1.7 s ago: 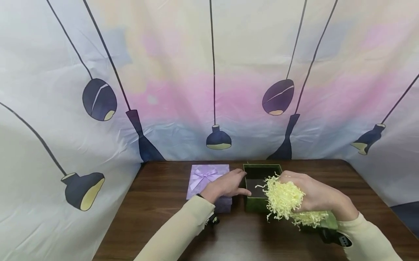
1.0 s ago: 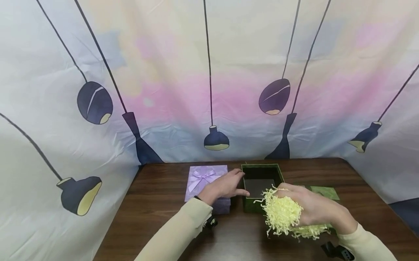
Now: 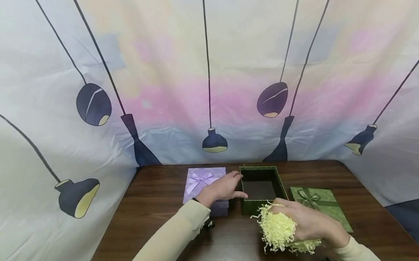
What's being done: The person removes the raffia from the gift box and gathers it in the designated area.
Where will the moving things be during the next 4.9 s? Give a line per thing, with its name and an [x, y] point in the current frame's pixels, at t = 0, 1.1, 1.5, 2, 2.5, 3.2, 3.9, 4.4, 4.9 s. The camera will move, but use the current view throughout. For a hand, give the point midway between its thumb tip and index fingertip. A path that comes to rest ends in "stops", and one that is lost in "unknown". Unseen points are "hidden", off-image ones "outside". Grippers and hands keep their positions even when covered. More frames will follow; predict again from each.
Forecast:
yellow raffia bunch: [282, 231] [275, 237] [274, 240] [271, 243] [269, 246] [269, 249] [269, 249] [271, 247] [272, 246]
right hand: [278, 225] [267, 235] [267, 240] [264, 243] [260, 249] [256, 254] [259, 253] [256, 251] [254, 248]

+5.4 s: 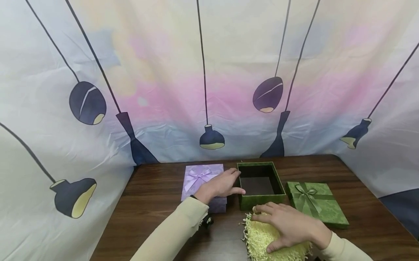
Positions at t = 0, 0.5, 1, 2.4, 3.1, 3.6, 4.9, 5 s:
left hand: [238, 182] [238, 182] [238, 182] [224, 181] [207, 178] [192, 176] [185, 181] [184, 181]
right hand: [252, 235] [252, 229] [253, 217] [250, 187] [238, 179] [226, 178] [217, 182] [216, 183]

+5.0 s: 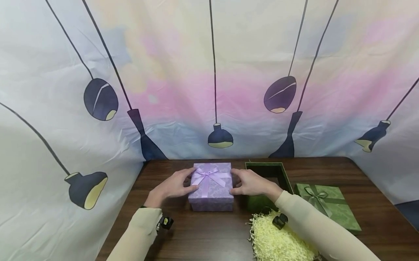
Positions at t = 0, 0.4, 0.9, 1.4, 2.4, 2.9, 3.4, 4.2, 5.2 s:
purple box lid with bow: [211, 180] [212, 180] [212, 180] [212, 180] [211, 179] [210, 176] [210, 174] [203, 173] [185, 175]
left hand: [192, 178] [193, 178] [191, 177] [191, 178] [190, 178] [189, 174] [189, 172] [182, 169] [162, 173]
right hand: [223, 181] [222, 183] [223, 179] [223, 183] [222, 181] [221, 180] [222, 179] [217, 172] [199, 176]

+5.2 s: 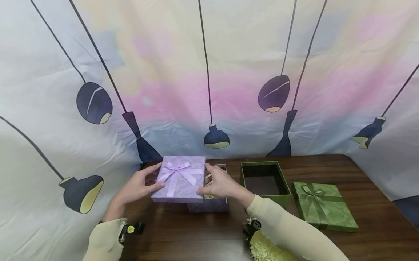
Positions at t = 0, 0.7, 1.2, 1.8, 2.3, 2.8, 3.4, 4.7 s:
purple box lid with bow: [180, 177] [168, 185] [163, 189] [157, 193] [153, 200] [149, 207] [151, 215] [156, 220]
left hand: [158, 175] [144, 183] [139, 187] [134, 191] [129, 200] [126, 206] [130, 214] [135, 221]
right hand: [195, 178] [183, 188] [176, 194] [171, 197] [167, 203] [163, 211] [165, 220] [169, 226]

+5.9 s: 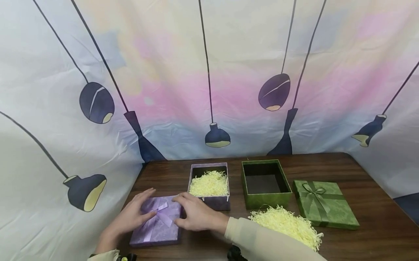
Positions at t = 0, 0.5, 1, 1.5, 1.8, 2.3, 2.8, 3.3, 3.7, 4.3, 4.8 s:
yellow raffia bunch: [209, 185] [209, 185] [209, 185] [209, 185] [209, 185] [203, 184] [202, 185] [202, 186] stops
left hand: [151, 202] [163, 191] [178, 187] [184, 189] [184, 188] [185, 187] [187, 184] stops
right hand: [167, 210] [178, 191] [188, 188] [188, 190] [186, 190] [190, 185] [189, 188] [191, 190] stops

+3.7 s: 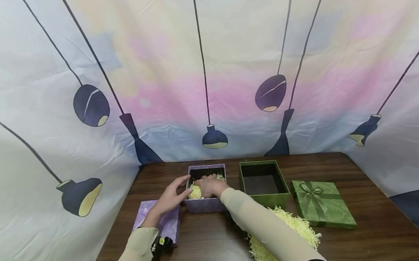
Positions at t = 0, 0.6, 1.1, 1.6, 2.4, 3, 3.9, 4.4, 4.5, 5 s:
yellow raffia bunch: [200, 189] [200, 190] [199, 191] [200, 191] [200, 191] [200, 188] [201, 183] [201, 181] stops
right hand: [191, 191] [193, 191] [192, 192] [191, 193] [191, 193] [193, 186] [195, 176] [197, 172] [197, 171] [197, 168]

